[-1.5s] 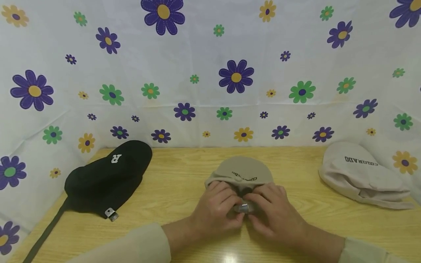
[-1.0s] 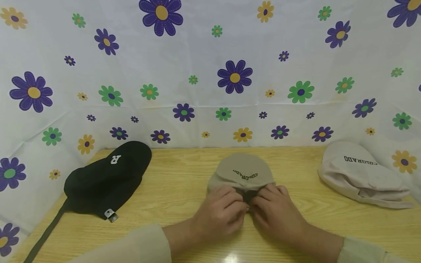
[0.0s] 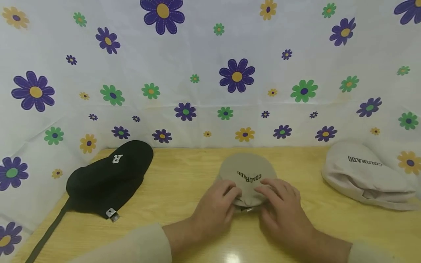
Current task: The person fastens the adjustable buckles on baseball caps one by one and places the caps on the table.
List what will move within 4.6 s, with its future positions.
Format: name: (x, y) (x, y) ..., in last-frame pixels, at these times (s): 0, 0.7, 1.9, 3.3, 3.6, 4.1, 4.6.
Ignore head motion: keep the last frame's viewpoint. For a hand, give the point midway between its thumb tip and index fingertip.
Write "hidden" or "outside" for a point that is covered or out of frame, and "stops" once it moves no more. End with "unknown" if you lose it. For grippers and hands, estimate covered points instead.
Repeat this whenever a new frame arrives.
khaki Colorado baseball cap: (247, 181) (257, 179) (267, 178) (292, 174) stops
left hand: (228, 193) (236, 194) (234, 191) (179, 191) (160, 189) (136, 181) (101, 178)
right hand: (248, 194) (246, 196) (253, 191) (281, 185) (279, 184) (277, 193) (256, 201)

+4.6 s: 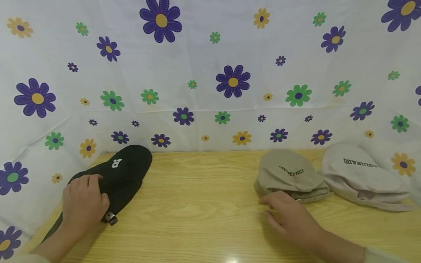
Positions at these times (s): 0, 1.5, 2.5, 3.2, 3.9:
black baseball cap with white R: (111, 183) (138, 180) (149, 182) (158, 182) (167, 183)
left hand: (101, 181) (123, 180) (139, 183) (148, 182) (158, 184)
right hand: (253, 203) (247, 205) (244, 204) (236, 205) (231, 209)

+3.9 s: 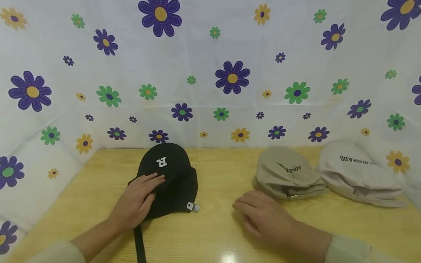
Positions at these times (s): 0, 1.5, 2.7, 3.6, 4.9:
black baseball cap with white R: (166, 180) (210, 182) stops
left hand: (157, 182) (203, 185) (189, 217) (188, 240) (197, 227)
right hand: (230, 206) (216, 208) (230, 212) (227, 208) (227, 210)

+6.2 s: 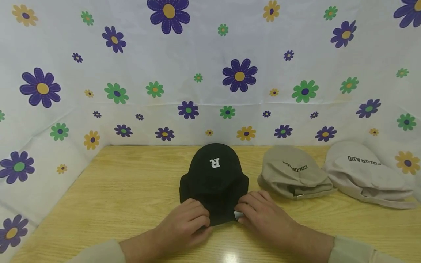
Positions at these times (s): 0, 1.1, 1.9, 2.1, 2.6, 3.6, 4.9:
left hand: (204, 221) (204, 218) (206, 220) (206, 220) (207, 220) (212, 218) (215, 217)

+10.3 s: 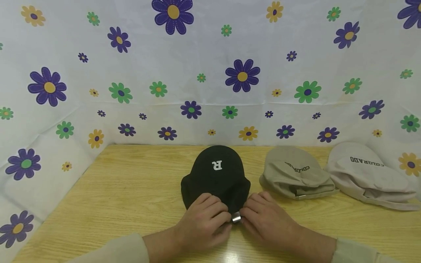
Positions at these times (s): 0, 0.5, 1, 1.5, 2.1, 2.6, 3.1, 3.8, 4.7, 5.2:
right hand: (232, 211) (230, 215) (234, 210) (241, 210) (244, 207) (245, 208) (231, 211) (229, 212) (234, 209) (236, 206)

